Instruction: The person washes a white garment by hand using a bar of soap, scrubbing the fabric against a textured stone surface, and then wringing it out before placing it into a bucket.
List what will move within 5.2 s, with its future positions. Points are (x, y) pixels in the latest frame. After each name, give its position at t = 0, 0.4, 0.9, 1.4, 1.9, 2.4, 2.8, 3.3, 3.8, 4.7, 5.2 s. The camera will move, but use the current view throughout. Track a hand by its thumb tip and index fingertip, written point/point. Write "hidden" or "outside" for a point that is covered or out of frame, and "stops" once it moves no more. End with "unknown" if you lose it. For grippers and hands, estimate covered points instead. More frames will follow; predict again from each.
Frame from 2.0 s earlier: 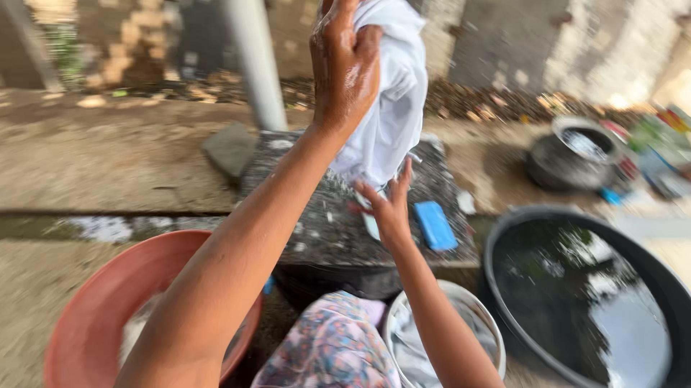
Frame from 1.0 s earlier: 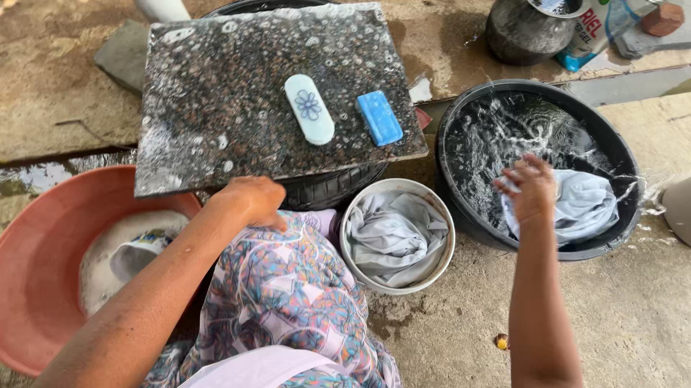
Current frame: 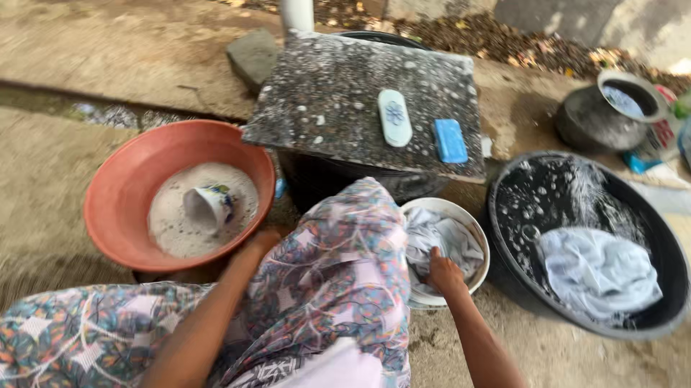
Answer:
white trousers: (441, 246) (441, 246) (441, 246) (441, 246) (457, 248) (464, 236) (471, 228) (469, 227) (441, 231) (460, 248) (450, 252)
left hand: (294, 255)/(296, 256) (303, 279)/(306, 280) (296, 277)/(300, 276) (301, 170)/(294, 170) (431, 220)/(429, 217) (419, 219)/(417, 216) (423, 221)/(421, 219) (448, 260)/(446, 232) (445, 219)/(447, 205) (437, 277)/(436, 258) (425, 276)/(425, 265)
right hand: (423, 279)/(437, 255) (427, 282)/(442, 256) (439, 271)/(448, 250) (434, 282)/(435, 239) (446, 266)/(432, 250) (505, 243)/(498, 227) (518, 231)/(509, 209) (512, 211)/(506, 222) (474, 241)/(497, 212) (502, 290)/(506, 271) (462, 243)/(481, 235)

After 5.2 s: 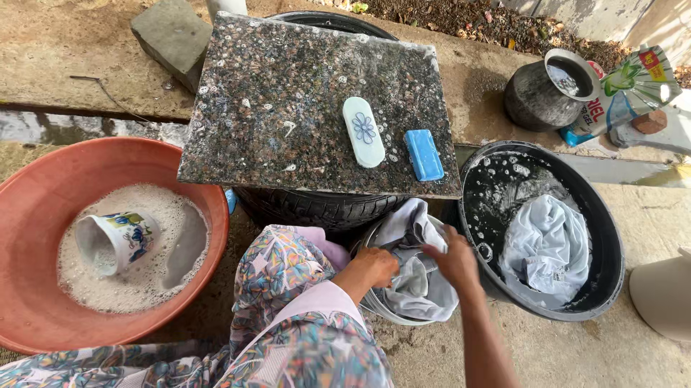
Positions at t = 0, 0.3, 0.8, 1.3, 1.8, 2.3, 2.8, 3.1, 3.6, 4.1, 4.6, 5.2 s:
white trousers: (416, 264) (416, 257) (428, 249) (469, 242) (583, 141) (552, 117) (334, 39) (269, 108) (278, 124) stops
blue soap bar: (423, 154) (423, 154) (423, 154) (423, 154) (423, 154) (423, 154) (423, 154) (423, 154) (289, 128) (252, 149) (218, 137) (213, 119)
left hand: (389, 287)/(388, 273) (402, 275)/(401, 244) (416, 253)/(420, 227) (475, 208)/(485, 186) (630, 77)/(633, 51) outside (170, 82)/(175, 74) (194, 141)/(168, 117) (273, 224)/(279, 193) (239, 151)/(224, 128) (219, 158)/(185, 127) (216, 165)/(187, 138)
right hand: (426, 248)/(444, 238) (436, 237)/(436, 232) (468, 223)/(461, 227) (548, 286)/(566, 232) (388, 250)/(466, 245) (491, 237)/(492, 225) outside (403, 156)/(425, 126) (319, 161)/(308, 145) (273, 160)/(264, 136) (255, 155)/(241, 134) (251, 133)/(238, 119)

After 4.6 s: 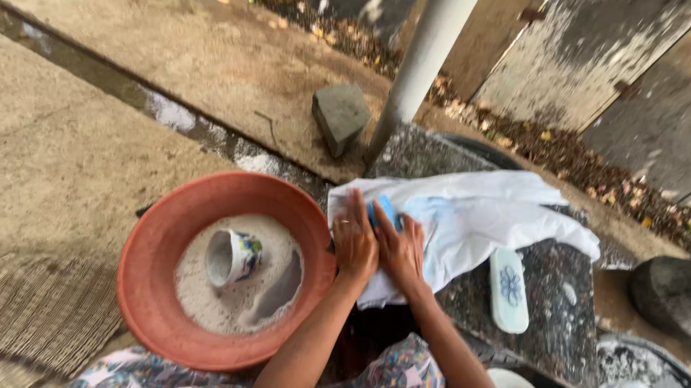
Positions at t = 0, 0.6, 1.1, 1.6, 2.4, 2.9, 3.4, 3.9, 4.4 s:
blue soap bar: (383, 213) (380, 195) (383, 204) (403, 233) (431, 238) (394, 241) (398, 192) (430, 182) (469, 183)
right hand: (388, 231)/(387, 210) (390, 209)/(384, 193) (391, 218)/(388, 204) (407, 248)/(403, 227) (436, 258)/(435, 235) (405, 257)/(401, 236) (404, 224)/(400, 207) (430, 199)/(433, 192) (459, 199)/(457, 185)

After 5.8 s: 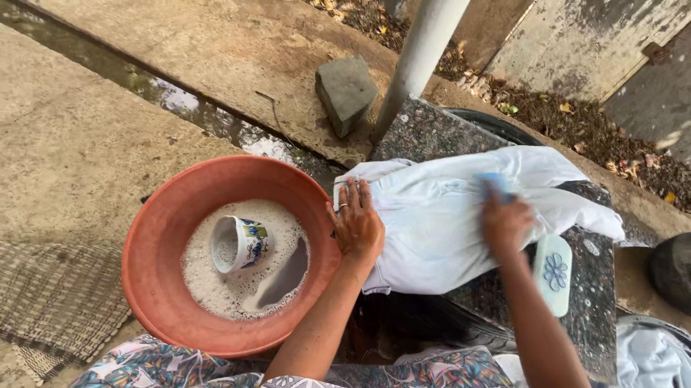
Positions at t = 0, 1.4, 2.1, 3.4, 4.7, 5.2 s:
blue soap bar: (494, 186) (466, 176) (409, 239) (489, 152) (493, 175) (523, 159)
left hand: (369, 209)/(358, 179) (369, 211)/(362, 179) (366, 211)/(359, 180) (371, 205)/(363, 181) (388, 200)/(364, 180) (386, 199)/(362, 177)
right hand: (481, 203)/(485, 185) (465, 191)/(473, 182) (429, 255)/(420, 234) (478, 160)/(474, 148) (484, 185)/(498, 172) (505, 166)/(512, 154)

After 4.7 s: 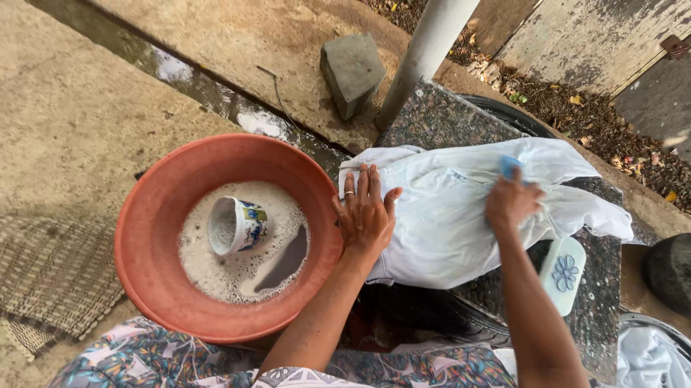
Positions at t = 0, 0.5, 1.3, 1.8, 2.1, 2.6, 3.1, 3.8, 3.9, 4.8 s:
blue soap bar: (510, 169) (539, 153) (572, 237) (588, 287) (601, 315) stops
pale green scrub brush with flower print: (563, 275) (563, 275) (563, 275) (563, 275) (547, 240) (544, 201) (534, 209) (437, 222) (487, 217) (409, 177)
left hand: (397, 189)/(373, 167) (395, 187)/(371, 164) (390, 186)/(375, 164) (382, 181)/(370, 160) (381, 182)/(371, 161) (383, 184)/(372, 163) (384, 188)/(376, 167) (377, 196)/(372, 169) (376, 198)/(372, 170) (372, 191)/(366, 168)
right hand: (493, 178)/(509, 165) (515, 158)/(523, 146) (561, 253)/(573, 231) (572, 285)/(596, 274) (535, 238)/(557, 221) (521, 211)/(539, 197) (521, 220)/(530, 205) (459, 241)/(465, 223) (493, 228)/(503, 212) (434, 200)/(434, 197)

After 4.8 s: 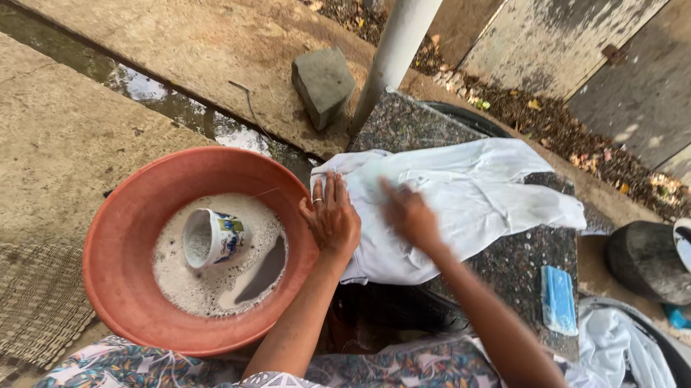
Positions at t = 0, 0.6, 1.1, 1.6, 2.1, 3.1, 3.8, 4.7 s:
pale green scrub brush with flower print: (380, 181) (425, 162) (376, 169) (359, 178) (379, 176) (394, 244) (474, 203) (394, 228)
left hand: (345, 196)/(338, 175) (349, 195)/(342, 174) (351, 193)/(339, 169) (347, 196)/(333, 165) (358, 190)/(337, 165) stops
right hand: (407, 203)/(407, 200) (437, 179)/(439, 165) (398, 191)/(400, 177) (384, 197)/(389, 184) (397, 202)/(397, 184) (431, 256)/(427, 239) (470, 222)/(479, 204) (415, 242)/(416, 222)

